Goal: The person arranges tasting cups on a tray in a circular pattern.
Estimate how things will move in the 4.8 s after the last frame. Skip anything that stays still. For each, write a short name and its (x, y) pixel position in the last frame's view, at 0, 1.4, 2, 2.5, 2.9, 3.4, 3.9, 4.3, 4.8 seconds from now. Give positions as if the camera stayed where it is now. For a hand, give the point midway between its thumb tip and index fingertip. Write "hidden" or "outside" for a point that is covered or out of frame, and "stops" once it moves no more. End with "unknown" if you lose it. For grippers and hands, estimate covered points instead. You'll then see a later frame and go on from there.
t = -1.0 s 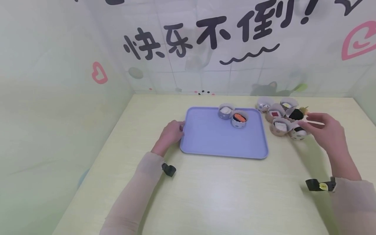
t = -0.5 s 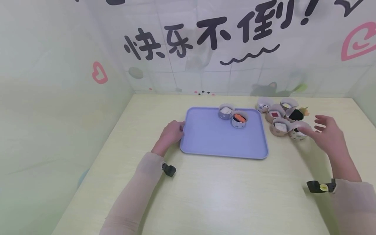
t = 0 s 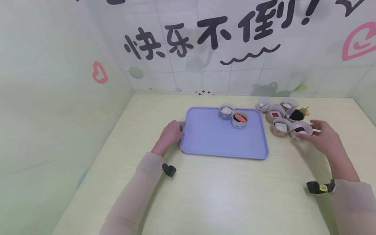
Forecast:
cup with white nigiri with black band: (301, 131) (302, 132) (306, 131) (308, 129) (307, 127) (302, 127) (293, 127) (285, 127) (275, 127)
right hand: (300, 126) (300, 128) (304, 128) (307, 126) (304, 125) (298, 125) (289, 125) (281, 125) (271, 125)

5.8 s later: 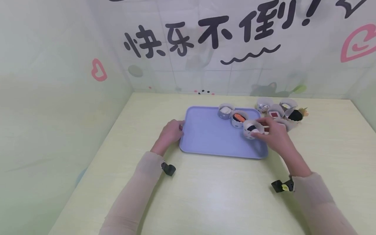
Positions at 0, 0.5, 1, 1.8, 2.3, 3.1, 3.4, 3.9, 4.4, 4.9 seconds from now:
cup with white nigiri with black band: (253, 129) (246, 131) (243, 132) stops
right hand: (249, 127) (243, 129) (239, 130) (239, 130) (249, 129) (281, 122) (281, 122) (284, 122) (281, 125) (277, 126)

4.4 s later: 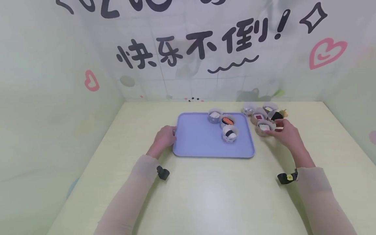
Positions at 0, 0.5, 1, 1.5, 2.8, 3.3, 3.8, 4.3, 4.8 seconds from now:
cup with white square sushi: (265, 128) (265, 128) (264, 128) (264, 128) (258, 133) (252, 137) (243, 141) (232, 146) (227, 147)
right hand: (265, 126) (262, 127) (261, 126) (261, 126) (252, 131) (248, 135) (239, 139) (229, 144) (224, 145)

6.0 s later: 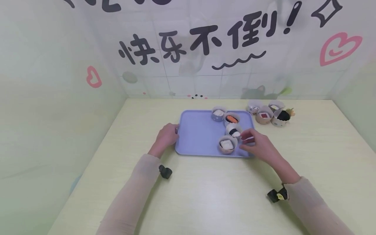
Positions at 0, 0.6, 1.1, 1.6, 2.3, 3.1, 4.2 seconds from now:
right hand: (235, 141) (244, 134) (248, 131) (262, 123) (285, 111) (280, 114) (280, 114)

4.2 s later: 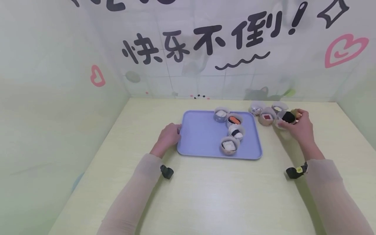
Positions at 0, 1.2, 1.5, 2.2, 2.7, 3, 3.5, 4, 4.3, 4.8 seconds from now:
cup with black seaweed hand roll: (287, 119) (265, 118) (256, 119) (229, 124) (215, 130) (212, 135) (213, 141) stops
left hand: (175, 130) (175, 130) (175, 130) (184, 131) (185, 137) (185, 138) unknown
right hand: (283, 115) (258, 116) (250, 117) (223, 121) (209, 127) (206, 132) (206, 138) (208, 141) (211, 137) (243, 119)

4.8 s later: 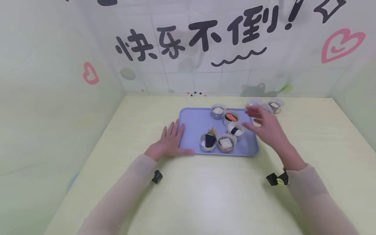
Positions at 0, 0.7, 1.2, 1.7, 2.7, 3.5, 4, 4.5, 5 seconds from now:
cup with red-centered square sushi: (263, 114) (263, 114) (263, 114) (263, 113) (263, 113) (266, 114) (264, 112) (257, 110) (244, 109)
right hand: (239, 116) (268, 107) (265, 107) (262, 110) (259, 112) (262, 112) (259, 110) (251, 108) (240, 107)

